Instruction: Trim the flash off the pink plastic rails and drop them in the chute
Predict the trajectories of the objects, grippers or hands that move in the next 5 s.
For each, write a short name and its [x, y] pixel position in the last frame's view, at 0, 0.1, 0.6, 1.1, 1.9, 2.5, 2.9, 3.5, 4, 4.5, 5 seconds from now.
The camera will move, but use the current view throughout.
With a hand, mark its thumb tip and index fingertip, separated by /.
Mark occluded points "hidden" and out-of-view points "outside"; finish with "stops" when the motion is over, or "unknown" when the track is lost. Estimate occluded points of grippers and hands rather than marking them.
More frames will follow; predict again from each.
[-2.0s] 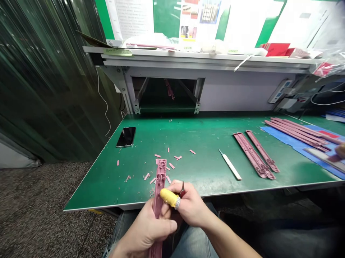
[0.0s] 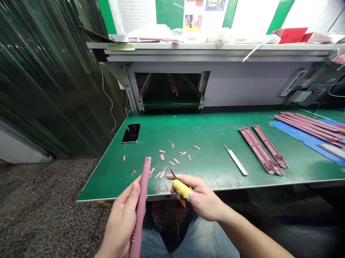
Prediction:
pink plastic rail: [141, 211] [148, 212] [153, 216] [139, 196] [158, 205] [154, 211] [153, 216] [139, 193] [154, 207] [159, 213] [157, 214]
red-handled trimming knife: [181, 187] [176, 188] [173, 180] [175, 256] [179, 170] [175, 175] [172, 181] [197, 198] [184, 189] [176, 183] [175, 183]
left hand: [144, 186]/[144, 177] [148, 182]/[152, 178] [158, 183]/[161, 177] [134, 149]/[140, 148] [160, 166]/[163, 161] [162, 182]/[159, 172] [160, 181]/[161, 172] [137, 152]/[139, 147] [157, 179]/[159, 171] [161, 188]/[165, 184] [162, 190]/[165, 188]
right hand: [175, 186]/[165, 178] [169, 187]/[163, 184] [165, 178]/[172, 179] outside/[153, 253] [176, 167]/[171, 160] [164, 177]/[168, 171] [165, 181]/[172, 182] [192, 188]/[187, 193] [180, 190]/[173, 194] [165, 179]/[167, 188] [166, 182]/[169, 187]

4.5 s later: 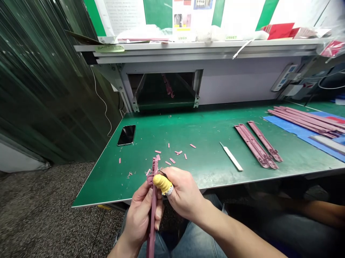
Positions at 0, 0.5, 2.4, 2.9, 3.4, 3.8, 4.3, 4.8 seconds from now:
pink plastic rail: [153, 214] [151, 215] hidden [103, 170] [90, 226] [120, 225] [128, 214] [133, 196]
red-handled trimming knife: [170, 182] [169, 183] [183, 197] [169, 203] [170, 198] [168, 193] [167, 189] [165, 219]
right hand: [158, 180]/[161, 188] [160, 182]/[163, 187] [174, 215]/[167, 209] [162, 199]/[170, 200] [165, 194]/[172, 199] [165, 187]/[170, 193] [158, 186]/[162, 192] [155, 226]/[159, 209]

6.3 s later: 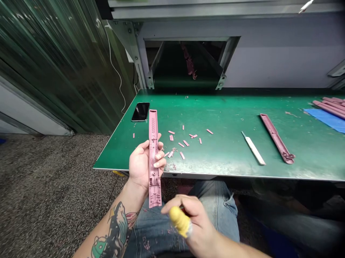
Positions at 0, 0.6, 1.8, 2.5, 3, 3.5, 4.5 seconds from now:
pink plastic rail: [154, 159] [160, 158] [267, 131] [271, 136] stops
pink plastic rail: [189, 62] [189, 62] [189, 62] [188, 64] [193, 137] [185, 149] [166, 176]
red-handled trimming knife: [182, 211] [171, 197] [282, 140] [269, 144] [252, 148] [212, 164] [201, 158]
left hand: [151, 142]/[161, 135] [167, 143]/[166, 136] [164, 159]/[166, 149] unknown
right hand: [171, 214]/[162, 218] [169, 201]/[163, 187] [282, 140]/[279, 139] [191, 73]/[194, 73] [236, 137]/[228, 146] [192, 159]/[195, 177] [193, 160]/[189, 153]

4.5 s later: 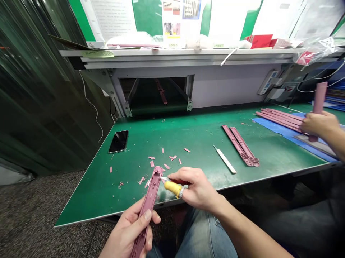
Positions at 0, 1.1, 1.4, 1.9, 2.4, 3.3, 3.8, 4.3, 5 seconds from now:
pink plastic rail: [146, 214] [131, 213] [93, 202] [113, 217] [134, 231] [140, 226] [111, 207] [141, 223] [121, 206]
red-handled trimming knife: [177, 184] [182, 185] [172, 189] [170, 194] [169, 180] [162, 194] [163, 184] [164, 175] [163, 179]
left hand: [155, 207]/[157, 201] [137, 212]/[144, 193] [115, 205]/[138, 186] unknown
right hand: [170, 188]/[166, 181] [176, 184]/[170, 187] [161, 193]/[168, 187] [167, 186]/[171, 194] [166, 184]/[160, 184] [155, 193]/[163, 194] outside [150, 181]/[157, 169] outside

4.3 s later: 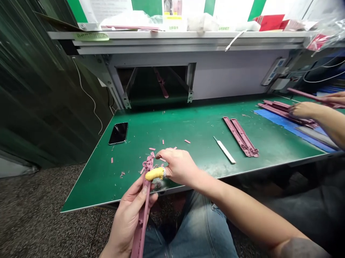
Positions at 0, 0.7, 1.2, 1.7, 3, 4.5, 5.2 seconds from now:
pink plastic rail: [143, 208] [124, 191] [142, 209] [131, 211] [114, 192] [69, 226] [111, 236]
red-handled trimming knife: [164, 165] [164, 168] [163, 171] [157, 188] [174, 206] [164, 201] [163, 200]
left hand: [148, 186]/[146, 173] [129, 157]/[127, 148] [145, 187]/[149, 173] [131, 178]/[139, 169] [125, 189]/[135, 167] [131, 216]/[146, 194] [144, 221]/[149, 192]
right hand: [151, 170]/[158, 159] outside [149, 179]/[157, 161] [155, 188]/[154, 188] [153, 220]/[153, 216] [161, 196]/[169, 203] [160, 194]/[167, 200]

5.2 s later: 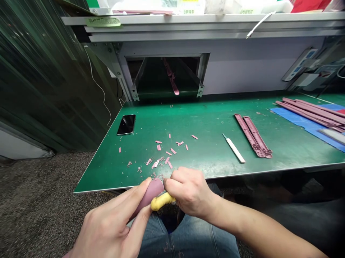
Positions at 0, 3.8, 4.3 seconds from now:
pink plastic rail: [119, 219] [246, 122] [246, 131]
pink plastic rail: [171, 77] [171, 77] [174, 94]
red-handled trimming knife: [169, 191] [255, 130] [183, 99]
right hand: [166, 185]/[173, 192] [244, 128]/[245, 127] [179, 101]/[181, 100]

